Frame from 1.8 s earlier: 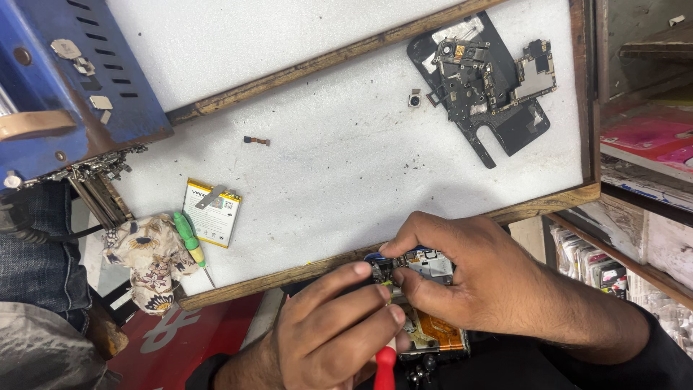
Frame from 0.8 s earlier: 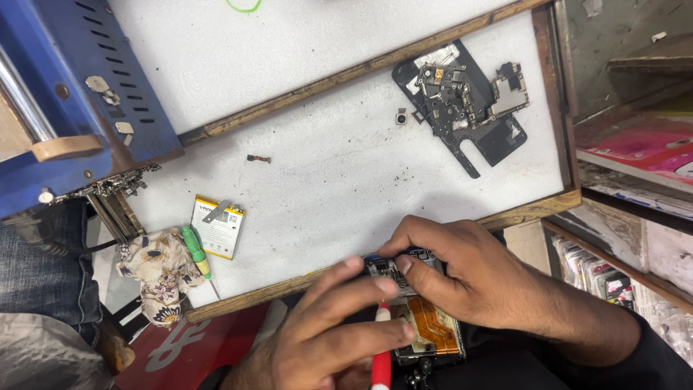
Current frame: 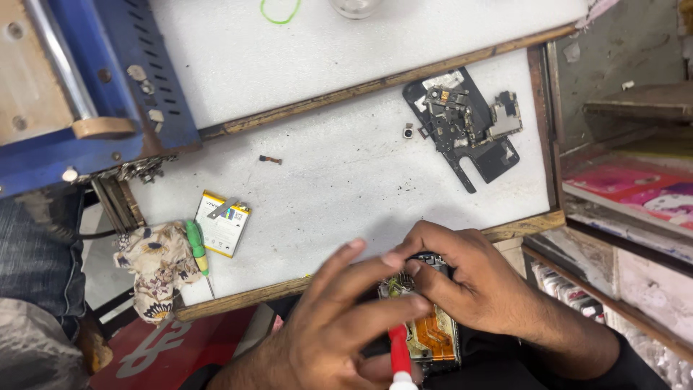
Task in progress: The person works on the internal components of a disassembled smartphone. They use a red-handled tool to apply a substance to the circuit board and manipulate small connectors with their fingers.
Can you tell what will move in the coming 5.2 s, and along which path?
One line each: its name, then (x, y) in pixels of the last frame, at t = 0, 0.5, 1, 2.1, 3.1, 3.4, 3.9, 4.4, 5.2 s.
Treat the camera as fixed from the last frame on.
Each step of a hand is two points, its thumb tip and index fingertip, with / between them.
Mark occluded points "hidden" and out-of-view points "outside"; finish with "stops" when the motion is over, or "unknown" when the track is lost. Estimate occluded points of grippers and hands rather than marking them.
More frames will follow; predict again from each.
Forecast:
disassembled smartphone: (422, 316) (421, 344) (421, 370) (384, 324) (405, 309) (404, 309) (401, 303) (401, 301) (398, 366)
red-handled screwdriver: (400, 344) (405, 370) outside (290, 217) stops
left hand: (404, 361)/(404, 346) outside outside/(341, 371) (354, 315)/(357, 289) (378, 290)/(364, 282) (380, 291)/(364, 270) (378, 285)/(375, 255) (378, 272)/(375, 234) (374, 314)/(376, 283)
right hand: (412, 268)/(396, 257) (417, 294)/(406, 285) (421, 322)/(406, 310) (394, 282)/(384, 264) (405, 294)/(393, 260) (410, 293)/(395, 263) (412, 276)/(398, 259) (413, 257)/(394, 239) (413, 307)/(388, 279)

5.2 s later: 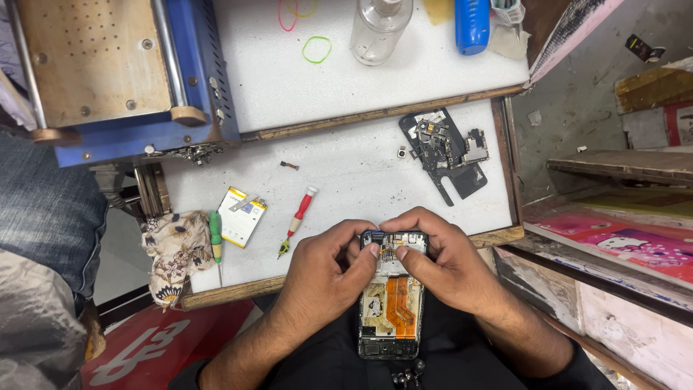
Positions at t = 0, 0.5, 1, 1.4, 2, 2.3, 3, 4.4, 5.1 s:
disassembled smartphone: (391, 295) (398, 289) (285, 235) (294, 241) (314, 225) (336, 209) (359, 204) (352, 183) (352, 183)
left hand: (375, 252)/(377, 233) (377, 249)/(376, 230) (245, 196)/(249, 181) (259, 202)/(263, 188) (283, 187)/(283, 173) (316, 171)/(310, 155) (345, 173)/(326, 156) (287, 150)/(285, 131) (314, 151)/(316, 149)
right hand: (403, 252)/(385, 231) (410, 240)/(387, 221) (473, 207)/(451, 194) (418, 235)/(410, 220) (377, 183)/(380, 174) (384, 199)/(386, 186) (403, 227)/(407, 221) (326, 153)/(319, 126) (334, 153)/(323, 133)

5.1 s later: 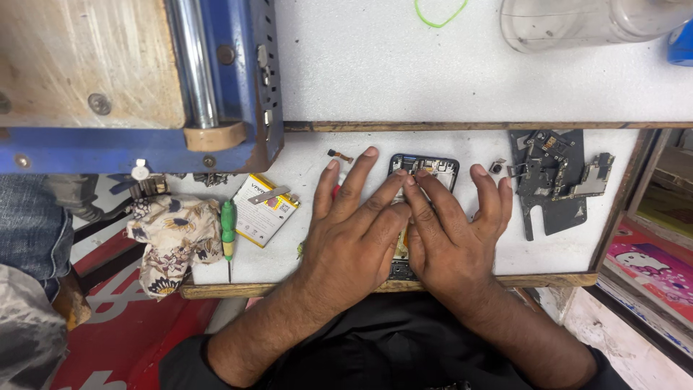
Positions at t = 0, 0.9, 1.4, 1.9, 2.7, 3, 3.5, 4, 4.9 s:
red-handled screwdriver: (336, 194) (334, 196) (334, 197) (427, 149) (315, 212) (344, 189) (348, 181) (344, 170) (357, 146)
left hand: (397, 219)/(398, 213) (358, 213)/(361, 196) (331, 229)/(316, 204) (342, 212)/(329, 191) (335, 231)/(295, 192) (344, 219)/(280, 186) (360, 206)/(312, 175) (367, 200)/(316, 163) (376, 177)/(316, 136)
right hand: (415, 210)/(408, 180) (412, 220)/(396, 190) (412, 224)/(404, 189) (410, 228)/(402, 192) (408, 226)/(401, 192) (406, 222)/(399, 192) (408, 222)/(401, 191) stops

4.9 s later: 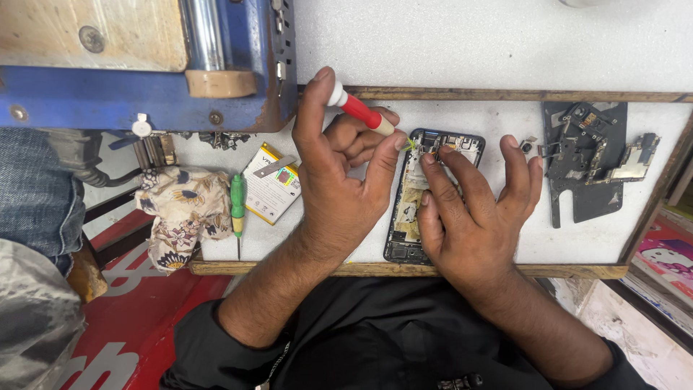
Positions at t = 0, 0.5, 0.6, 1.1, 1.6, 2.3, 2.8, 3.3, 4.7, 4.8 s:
red-handled screwdriver: (374, 120) (379, 120) (379, 121) (382, 124) (382, 126) (375, 130) (368, 150) (383, 178) (372, 200) (370, 182)
left hand: (397, 139)/(332, 85) (398, 138)/(336, 87) (398, 138)/(337, 88) (400, 142)/(342, 92) (402, 144)/(343, 93) (400, 145)/(344, 96) (398, 167)/(325, 111) (412, 192)/(343, 145) (395, 202)/(329, 186) (390, 188)/(326, 163)
right hand: (428, 195)/(427, 160) (429, 196)/(425, 162) (428, 197)/(426, 163) (428, 198)/(426, 163) (429, 198)/(424, 164) (428, 201)/(423, 167) (426, 200)/(432, 171) (423, 209)/(439, 206) (416, 208)/(438, 182) (416, 209)/(436, 178)

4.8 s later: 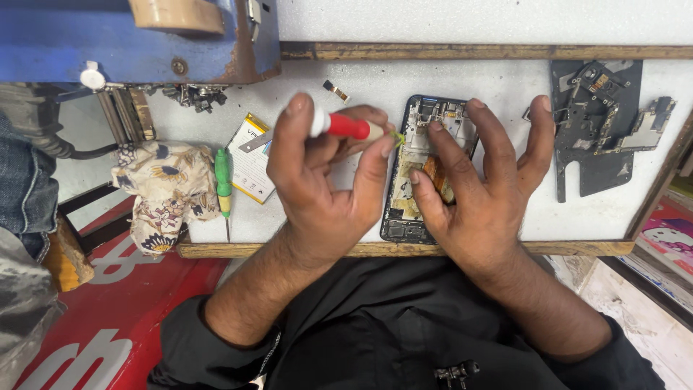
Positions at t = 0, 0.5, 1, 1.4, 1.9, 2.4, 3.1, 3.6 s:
red-handled screwdriver: (361, 129) (362, 83) (368, 82) (373, 91) (447, 154) (457, 206) (446, 222) (447, 248)
left hand: (384, 142)/(308, 99) (387, 104)/(308, 47) (391, 103)/(314, 52) (394, 110)/(331, 55) (456, 163)/(482, 167) (440, 199)/(479, 200) (427, 214)/(483, 208) (441, 232)/(502, 226)
right hand: (414, 171)/(435, 136) (414, 163)/(430, 129) (415, 164)/(432, 130) (414, 167)/(432, 131) (423, 184)/(443, 158) (422, 214)/(438, 178) (416, 231)/(430, 199) (421, 238)/(435, 206)

